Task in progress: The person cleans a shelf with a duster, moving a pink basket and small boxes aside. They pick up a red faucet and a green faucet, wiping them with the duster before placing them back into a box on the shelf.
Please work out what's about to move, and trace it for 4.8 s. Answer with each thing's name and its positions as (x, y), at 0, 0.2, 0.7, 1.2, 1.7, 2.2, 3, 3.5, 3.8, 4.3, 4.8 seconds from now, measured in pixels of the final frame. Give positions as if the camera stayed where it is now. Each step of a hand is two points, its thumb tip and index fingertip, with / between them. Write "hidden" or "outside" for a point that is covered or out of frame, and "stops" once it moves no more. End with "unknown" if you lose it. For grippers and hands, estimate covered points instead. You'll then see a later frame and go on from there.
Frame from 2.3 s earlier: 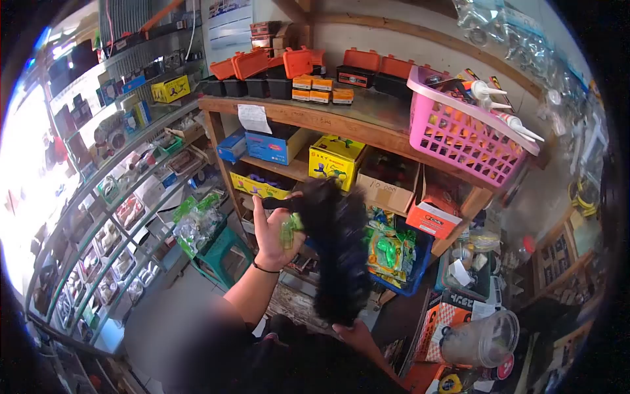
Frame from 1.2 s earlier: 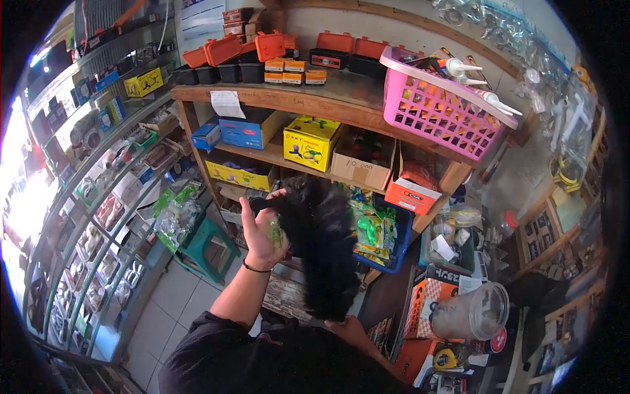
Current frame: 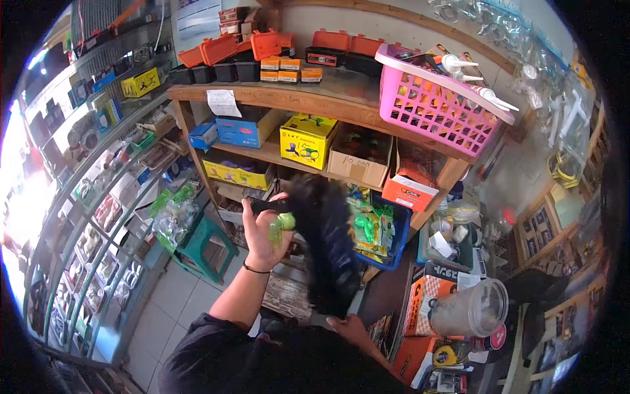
black feather duster with pink handle: (327, 248) (322, 249) (292, 269) (325, 246) (284, 273) (315, 249) (328, 246) (281, 273) (275, 277) (301, 257) (324, 247)
green and black plastic faucets: (279, 221) (277, 224) (306, 213) (275, 221) (282, 211) (270, 218) (272, 219) (278, 212) (266, 212) (266, 216) (266, 219)
left hand: (242, 199)/(288, 193) (243, 201)/(293, 195) (244, 198)/(299, 192) (235, 204)/(275, 205) (234, 197)/(289, 187) (229, 200)/(278, 190) (235, 200)/(279, 193) (228, 202)/(278, 190) (220, 201)/(270, 191) (222, 204)/(269, 195) (227, 204)/(275, 194)

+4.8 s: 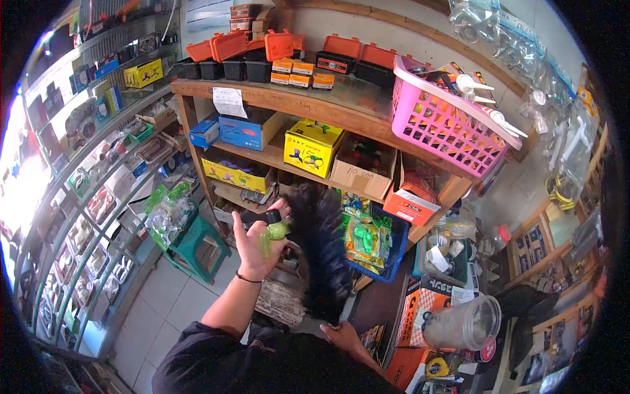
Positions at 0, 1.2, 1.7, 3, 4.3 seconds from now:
black feather duster with pink handle: (323, 256) (318, 260) (314, 258) (328, 252) (280, 254)
left hand: (232, 211)/(283, 205) (247, 211)/(294, 206) (242, 209)/(292, 203) (236, 204)/(282, 198) (213, 191)/(260, 183)
right hand: (322, 330)/(329, 335) (324, 327)/(334, 336) (324, 325)/(333, 334) (322, 325)/(327, 329) (306, 318)/(316, 320)

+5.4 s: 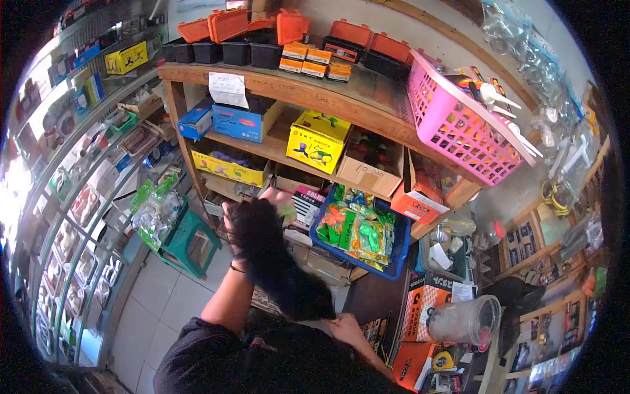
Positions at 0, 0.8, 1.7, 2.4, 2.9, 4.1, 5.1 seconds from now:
black feather duster with pink handle: (278, 264) (269, 220) (328, 155) (314, 153) (319, 136) stops
green and black plastic faucets: (285, 210) hidden (228, 235) (244, 234) (290, 209) (392, 216) (368, 217)
brown cardboard box with handwritten price: (370, 168) (370, 168) (370, 168) (370, 168) (370, 168) (378, 176) (382, 174)
left hand: (226, 201)/(277, 189) (210, 157)/(243, 152) (193, 228)/(231, 216) (210, 220)/(250, 216) (274, 204)/(310, 213) (360, 197)/(357, 193) (355, 222)/(352, 214)
right hand: (323, 318)/(337, 327) (289, 274)/(302, 286) (322, 127)/(331, 131) (314, 123)/(321, 124) (302, 242)/(303, 206) (393, 219)/(398, 212) (367, 230)/(374, 200)

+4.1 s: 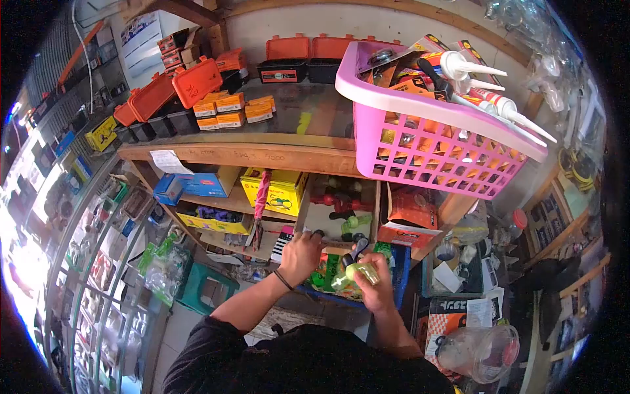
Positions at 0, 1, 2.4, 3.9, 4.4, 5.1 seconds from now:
green and black plastic faucets: (354, 268) (325, 273) (325, 221) hidden hidden hidden
brown cardboard box with handwritten price: (340, 217) (336, 218) (337, 219) (333, 203) stops
left hand: (322, 245)/(317, 242) (311, 281)/(308, 271) (315, 254)/(316, 234) (264, 352)/(268, 350) (244, 374)/(248, 372) (238, 385)/(241, 379)
right hand: (356, 272)/(363, 260) (327, 287)/(327, 255) (320, 273)/(325, 267) (304, 357)/(307, 353) (343, 378)/(345, 378) (279, 357)/(282, 355)

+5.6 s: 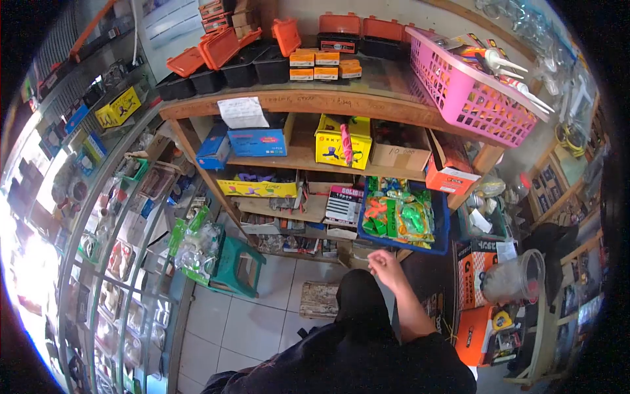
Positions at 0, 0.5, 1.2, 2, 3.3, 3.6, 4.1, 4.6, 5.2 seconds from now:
black feather duster with pink handle: (345, 136) (345, 136) (345, 136) (345, 136) (345, 136) (345, 136) (345, 136) (332, 151) (269, 320)
red and black plastic faucets: hidden (469, 64) (469, 64) (460, 38) (357, 196) (357, 220) (305, 260) (256, 345) hidden
left hand: (288, 348)/(289, 342) (346, 242)/(347, 238) (485, 49)/(481, 46) (470, 45)/(458, 47) (354, 191)/(360, 182) (369, 209)/(358, 209) (292, 251)/(304, 249) (251, 344)/(261, 340) (216, 330)/(228, 316)
right hand: (369, 259)/(368, 258) (462, 101)/(458, 97) (510, 47)/(509, 42) (489, 59)/(494, 61) (511, 44)/(509, 42) (413, 133)/(414, 133) (354, 139)/(349, 156) (342, 203)/(335, 203) (351, 351)/(349, 343)

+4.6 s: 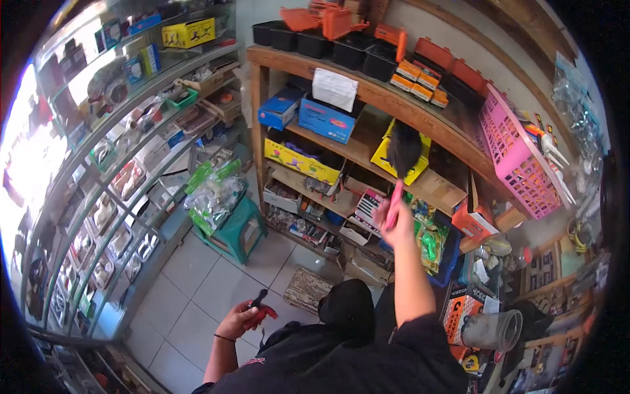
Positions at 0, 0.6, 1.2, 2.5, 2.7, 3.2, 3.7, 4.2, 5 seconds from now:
black feather duster with pink handle: (404, 158) (275, 291) (266, 304) (265, 290) (265, 288) (269, 295) (268, 306) (266, 311) (294, 290)
red and black plastic faucets: (259, 310) hidden hidden (219, 313) (217, 317) (222, 317) (250, 291) (240, 293) (244, 298)
left hand: (257, 308)/(265, 307) (228, 283)/(247, 272) (227, 296)/(238, 281) (185, 306)/(215, 285) (181, 310)/(213, 289) (190, 298)/(223, 277) (201, 293)/(240, 276) (198, 291)/(241, 276) (216, 269)/(263, 261)
right hand: (394, 205)/(388, 203) (341, 344)/(341, 337) (338, 333)/(347, 331) (332, 332)/(338, 327) (332, 334)/(338, 330) (337, 334)/(345, 330) (338, 334)/(348, 331) (337, 337)/(345, 333) (345, 345)/(353, 343)

